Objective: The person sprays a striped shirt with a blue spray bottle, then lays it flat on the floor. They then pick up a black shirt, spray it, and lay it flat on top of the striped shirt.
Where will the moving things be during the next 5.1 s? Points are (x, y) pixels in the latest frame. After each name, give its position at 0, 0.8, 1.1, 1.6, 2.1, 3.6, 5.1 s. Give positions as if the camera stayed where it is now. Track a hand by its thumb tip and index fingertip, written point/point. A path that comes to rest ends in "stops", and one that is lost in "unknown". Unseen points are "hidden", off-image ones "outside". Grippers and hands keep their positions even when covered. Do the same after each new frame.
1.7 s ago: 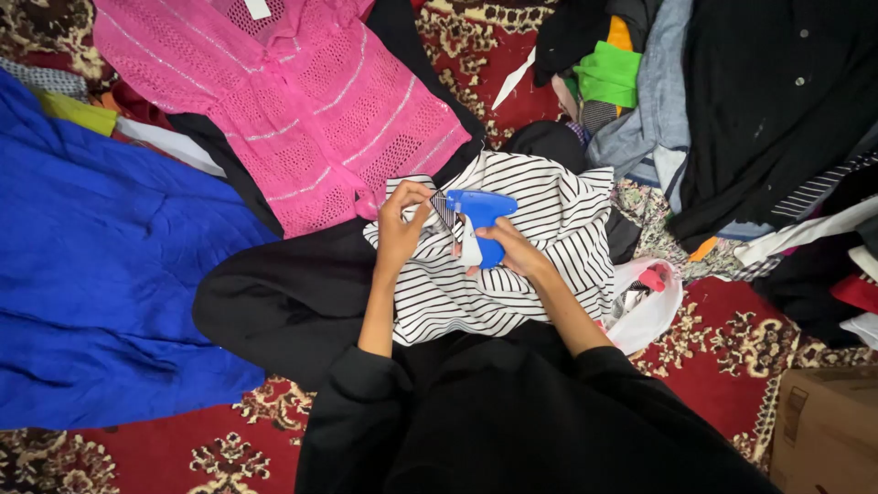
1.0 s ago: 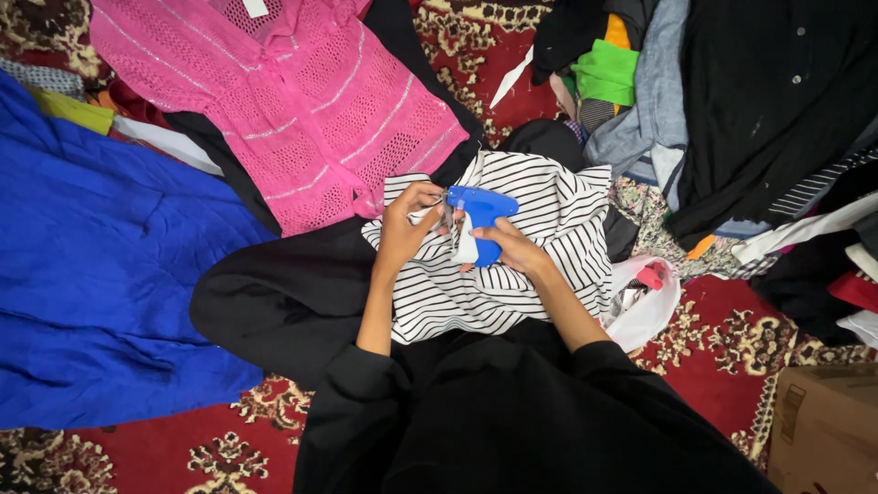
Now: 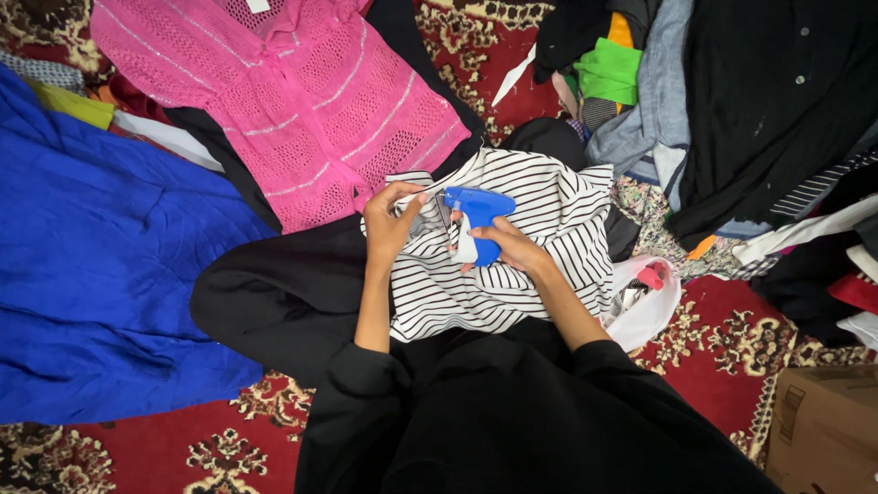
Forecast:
left hand: (426, 194)/(424, 186) (428, 199)/(429, 192) (430, 201)/(432, 194) (433, 196)/(432, 189) (424, 198)/(421, 183) (424, 199)/(423, 192) (398, 186)/(404, 193)

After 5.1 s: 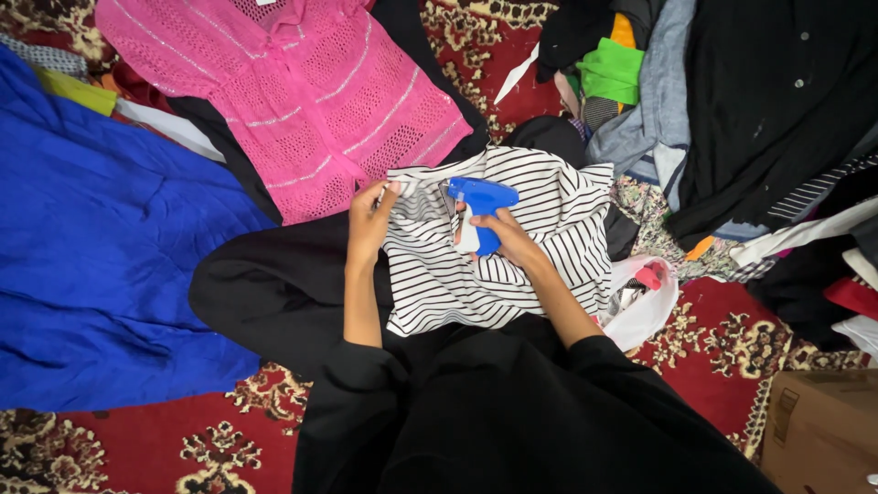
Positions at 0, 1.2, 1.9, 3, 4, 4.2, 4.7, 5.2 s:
small striped clothing tag: (447, 200) (430, 207) stops
left hand: (400, 182)/(406, 189) (412, 198)/(408, 183) (411, 195)/(404, 183) (411, 200)/(406, 184) (413, 201)/(412, 187) (394, 198)/(413, 187) (410, 198)/(403, 193) (410, 194)/(406, 184)
right hand: (460, 215)/(464, 208) (448, 225)/(446, 212) stops

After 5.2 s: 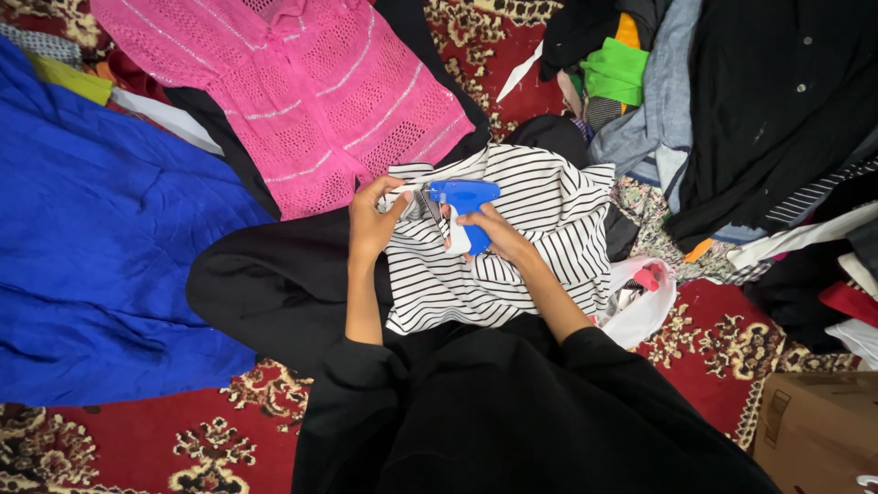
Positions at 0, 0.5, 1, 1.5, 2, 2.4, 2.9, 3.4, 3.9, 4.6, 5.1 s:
small striped clothing tag: (428, 204) (428, 204) (428, 204) hidden hidden hidden hidden hidden hidden (411, 198) (411, 198)
left hand: (410, 192)/(406, 182) (410, 192)/(406, 186) (413, 197)/(412, 188) (424, 196)/(426, 192) (421, 194)/(437, 181) (431, 199)/(442, 183) (433, 199)/(443, 184) (432, 197)/(441, 180) (425, 190)/(432, 181) (407, 185)/(409, 173) (425, 189)/(438, 173)
right hand: (447, 216)/(451, 206) (446, 213)/(450, 204) (446, 220)/(446, 211) (434, 218)/(436, 221) (437, 219)/(436, 211) (445, 216)/(449, 225) (452, 213)/(464, 225) (443, 212)/(445, 218) (444, 217)/(445, 222) (445, 214)/(447, 217) (450, 202)/(451, 201)

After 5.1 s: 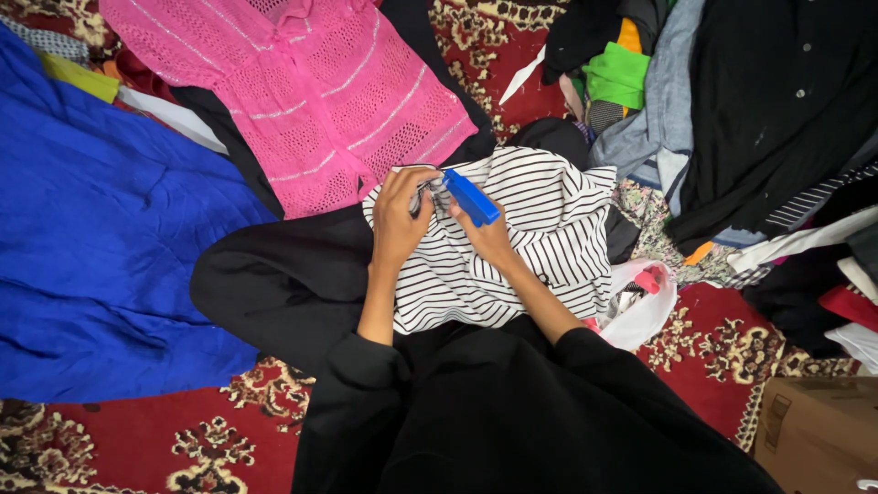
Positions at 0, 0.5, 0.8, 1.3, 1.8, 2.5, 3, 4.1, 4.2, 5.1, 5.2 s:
blue and white tagging gun: (471, 199) (470, 199) (471, 201) (504, 202) (510, 180) (498, 66) (506, 62) (515, 72) stops
black and white striped shirt: (501, 242) (500, 242) (500, 242) (497, 244) (495, 244) (474, 239) (475, 237) (480, 239) (475, 240) (367, 210) (355, 200)
small striped clothing tag: (414, 200) (414, 200) (414, 200) (414, 200) (414, 200) (414, 200) (414, 200) (414, 199) (414, 202) (291, 178) (267, 164)
left hand: (428, 191)/(441, 175) (432, 201)/(431, 190) (438, 206)/(438, 201) (396, 189)/(390, 181) (405, 212)/(393, 199) (369, 187)/(375, 183) (390, 199)/(374, 180) (375, 195)/(370, 174) (373, 201)/(368, 184) (193, 222)/(199, 208) (174, 209)/(179, 196)
right hand: (452, 204)/(453, 203) (451, 207)/(452, 203) (452, 208)/(455, 203) (483, 200)/(479, 197) (490, 184)/(491, 178) (495, 90)/(512, 56) (514, 80)/(513, 72) (550, 156)/(541, 139) (544, 154)/(546, 132) (427, 84)/(411, 64) (405, 66)/(390, 51)

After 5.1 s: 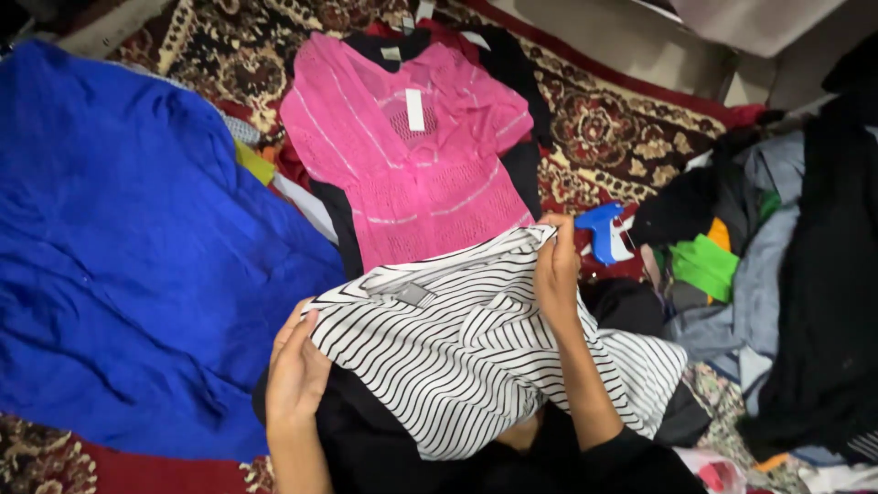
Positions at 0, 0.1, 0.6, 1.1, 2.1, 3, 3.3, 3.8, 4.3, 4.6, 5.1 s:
black and white striped shirt: (473, 340) (465, 329) (407, 221) (388, 146) (407, 143) (411, 165) (414, 172) (419, 181) (423, 190) (432, 195) (434, 195)
small striped clothing tag: (413, 294) (398, 278) (375, 185) (352, 94) (370, 58) (380, 74) stops
left hand: (317, 311)/(324, 298) (304, 295)/(309, 282) (241, 178)/(250, 169) (250, 54)/(249, 42) (310, 25)/(303, 39) (377, 214)/(358, 176) (401, 260)/(359, 216) (421, 293)/(391, 281) (379, 291)/(374, 281) (343, 291)/(348, 283) (394, 310)/(350, 289)
right hand: (553, 243)/(543, 224) (540, 227)/(531, 212) (515, 141)/(508, 130) (502, 61)/(504, 62) (474, 37)/(467, 14) (457, 169)/(465, 132) (467, 220)/(473, 189) (513, 269)/(530, 244) (527, 260)/(533, 256) (577, 239)/(576, 238) (550, 279)/(553, 264)

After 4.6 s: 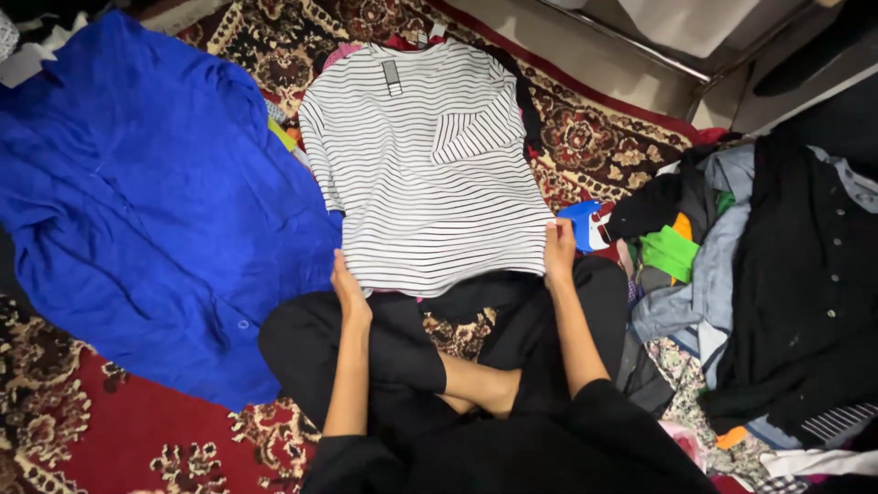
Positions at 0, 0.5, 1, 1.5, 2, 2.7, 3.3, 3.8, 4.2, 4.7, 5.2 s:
left hand: (339, 249)/(344, 247) (383, 277)/(345, 254) (383, 280)/(371, 270) (397, 279)/(391, 270) (410, 300)/(395, 268) (404, 289)/(390, 259) (360, 267)/(367, 258) (367, 269)/(357, 270) (366, 273)/(339, 256) (357, 273)/(354, 267) (365, 266)/(357, 248)
right hand: (552, 222)/(552, 222) (528, 261)/(531, 247) (476, 287)/(479, 258) (476, 284)/(479, 258) (476, 283)/(477, 259) (477, 282)/(478, 260) (478, 282)/(478, 260) (511, 262)/(516, 257) (534, 257)/(538, 245) (552, 239)/(554, 243) (479, 263)/(489, 229)

